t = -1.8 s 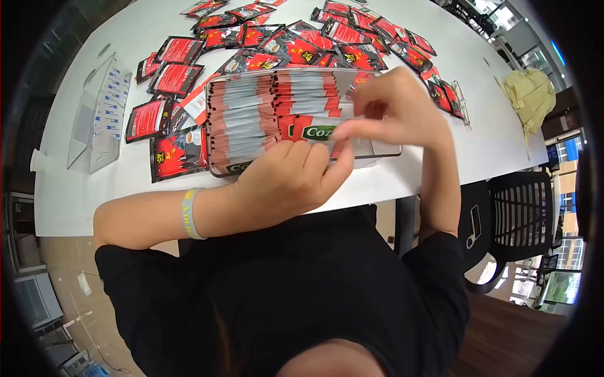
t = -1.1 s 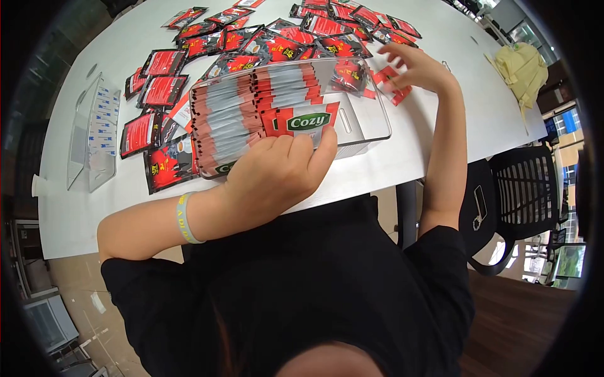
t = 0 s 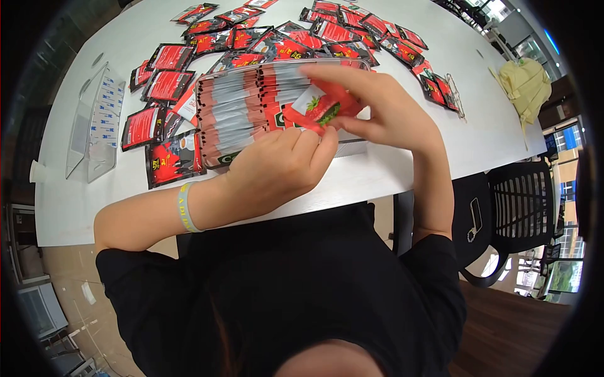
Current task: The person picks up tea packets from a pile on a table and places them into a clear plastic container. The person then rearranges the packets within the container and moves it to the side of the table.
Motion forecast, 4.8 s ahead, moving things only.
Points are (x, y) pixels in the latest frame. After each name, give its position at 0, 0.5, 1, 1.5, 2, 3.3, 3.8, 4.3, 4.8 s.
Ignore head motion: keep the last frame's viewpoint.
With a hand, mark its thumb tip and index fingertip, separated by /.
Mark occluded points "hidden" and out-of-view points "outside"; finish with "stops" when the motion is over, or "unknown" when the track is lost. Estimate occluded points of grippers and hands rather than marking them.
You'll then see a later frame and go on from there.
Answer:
red and white Cozy tea packet: (321, 107) (339, 95) (364, 105) (303, 116) (308, 118) (299, 124) (298, 123) (297, 116) (295, 114)
red and white Cozy tea packet: hidden hidden hidden hidden hidden (356, 9) (356, 9) (352, 10) outside
left hand: (306, 154)/(321, 132) (304, 153)/(320, 132) (305, 152)/(319, 135) (306, 153)/(314, 138) (306, 154)/(316, 137) (312, 158)/(305, 149) (313, 159)/(305, 146) (305, 147)/(311, 129) (310, 150)/(306, 134)
right hand: (336, 121)/(308, 67) (353, 106)/(344, 80) (398, 127)/(370, 83) (321, 121)/(282, 76) (343, 119)/(331, 78) (372, 30)/(373, 28) (361, 20)/(363, 25) (355, 12)/(364, 2) (375, 7)/outside

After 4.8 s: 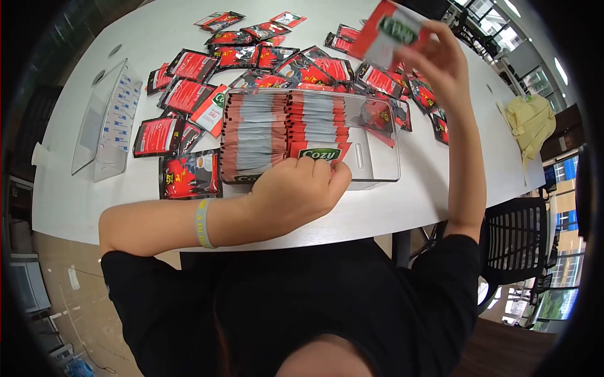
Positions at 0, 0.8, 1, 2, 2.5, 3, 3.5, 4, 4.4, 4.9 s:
red and white Cozy tea packet: (389, 36) (321, 154) (317, 159) (319, 160) (320, 160) (319, 161) (319, 163) (320, 163) (306, 157) hidden
red and white Cozy tea packet: (211, 109) (211, 109) (211, 109) (211, 109) (211, 109) (211, 109) (211, 115) (215, 40) (350, 141) (325, 151)
left hand: (327, 187)/(326, 172) (326, 187)/(316, 189) (327, 191)/(316, 189) (326, 199)/(319, 186) (328, 203)/(318, 187) (328, 204)/(314, 188) (337, 207)/(316, 191) (335, 201)/(322, 189) (331, 195)/(318, 185) (328, 194)/(317, 182)
right hand: (408, 52)/(411, 20) (346, 177)/(347, 172) (343, 181)/(341, 178) (375, 177)/(353, 171) (372, 179)/(349, 174) (315, 72)/(316, 70) (222, 128)/(228, 92) (217, 59)/(216, 12) (368, 153)/(330, 91) (335, 160)/(313, 115)

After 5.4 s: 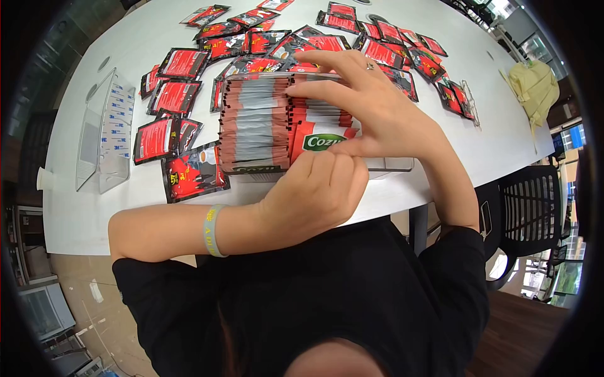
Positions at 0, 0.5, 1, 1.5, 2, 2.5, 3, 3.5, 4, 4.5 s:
red and white Cozy tea packet: (321, 141) (322, 134) (319, 144) (369, 152) (369, 152) (351, 144) (353, 150) (329, 147) (331, 147) (322, 147)
red and white Cozy tea packet: hidden hidden (437, 43) (419, 37) (410, 34) (409, 37) (406, 32) (408, 33) (426, 28) (390, 21)
left hand: (338, 176)/(338, 165) (340, 170)/(325, 169) (343, 180)/(331, 174) (341, 178)/(325, 173) (361, 148)/(353, 121) (332, 136)/(349, 121) (336, 157)/(347, 127) (315, 151)/(338, 131) (327, 163)/(338, 125) (318, 156)/(325, 118)
right hand: (333, 136)/(294, 92) (342, 141)/(301, 107) (337, 140)/(289, 98) (414, 37)/(413, 30) (407, 44)/(412, 44) (408, 46)/(410, 29) (408, 43)/(411, 37) (410, 49)/(412, 29) (425, 29)/(427, 21) (395, 20)/(386, 6)

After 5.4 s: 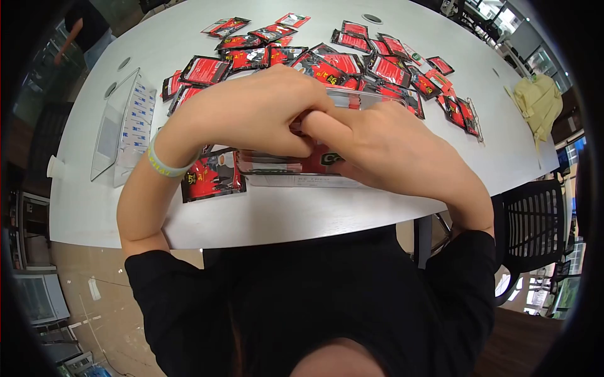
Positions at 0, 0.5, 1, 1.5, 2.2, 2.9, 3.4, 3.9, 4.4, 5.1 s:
red and white Cozy tea packet: (326, 158) (339, 155) (337, 167) (335, 167) (346, 165) hidden hidden hidden hidden hidden
red and white Cozy tea packet: (439, 80) (439, 80) (439, 80) (439, 80) (439, 80) (441, 78) (418, 59) (369, 66) (340, 157) (330, 159)
left hand: (294, 145)/(306, 129) (316, 167)/(304, 130) (312, 166)/(313, 139) (310, 165)/(316, 142) (322, 177)/(355, 111) (328, 179)/(347, 135) (323, 164)/(340, 124) (301, 158)/(298, 117) (296, 150)/(295, 121) (313, 151)/(295, 115)
right hand: (342, 153)/(328, 137) (344, 168)/(342, 116) (376, 205)/(375, 180) (367, 192)/(379, 177) (363, 189)/(368, 166) (444, 78)/(447, 78) (414, 71)/(410, 57) (373, 83)/(366, 68) (356, 170)/(347, 144) (338, 168)/(342, 124)

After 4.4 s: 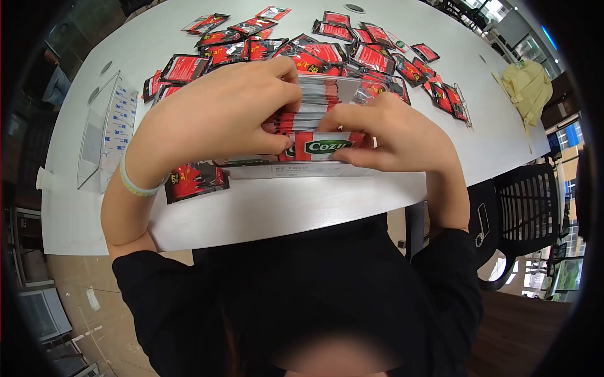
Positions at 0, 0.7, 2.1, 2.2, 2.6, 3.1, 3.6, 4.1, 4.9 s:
red and white Cozy tea packet: (323, 146) (313, 149) stops
red and white Cozy tea packet: hidden hidden hidden hidden (410, 100) (413, 81) (340, 113) (324, 127) (307, 133)
left hand: (276, 141)/(274, 112) (294, 141)/(273, 105) (288, 155)/(285, 108) (286, 154)/(285, 108) (286, 155)/(285, 109) (284, 153)/(286, 106) (287, 152)/(278, 114) (294, 159)/(280, 111) (274, 153)/(284, 113)
right hand: (340, 158)/(329, 132) (321, 158)/(323, 112) (429, 90)/(434, 92) (428, 89)/(433, 91) (419, 93)/(426, 80) (415, 90)/(420, 75) (345, 142)/(356, 112) (340, 145)/(331, 124) (342, 134)/(320, 122)

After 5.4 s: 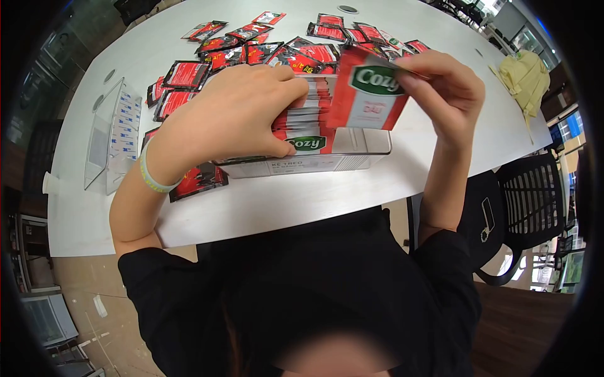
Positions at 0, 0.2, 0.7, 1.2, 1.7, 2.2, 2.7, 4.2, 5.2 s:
red and white Cozy tea packet: (368, 90) (339, 136) (321, 149) (310, 152) (315, 137) (308, 139) (307, 140) (317, 120) (340, 85)
left hand: (283, 139)/(286, 101) (282, 139)/(286, 100) (263, 172)/(290, 106) (267, 164)/(305, 82) (280, 153)/(290, 75) (277, 156)/(295, 74) (279, 153)/(294, 74) (298, 129)/(326, 101) (285, 168)/(334, 106)
right hand: (399, 78)/(394, 63) (366, 124)/(358, 115) (350, 149)/(351, 142) (338, 157)/(347, 144) (336, 134)/(343, 125) (328, 134)/(332, 130) (327, 135)/(334, 130) (347, 134)/(343, 132) (348, 85)/(347, 61)

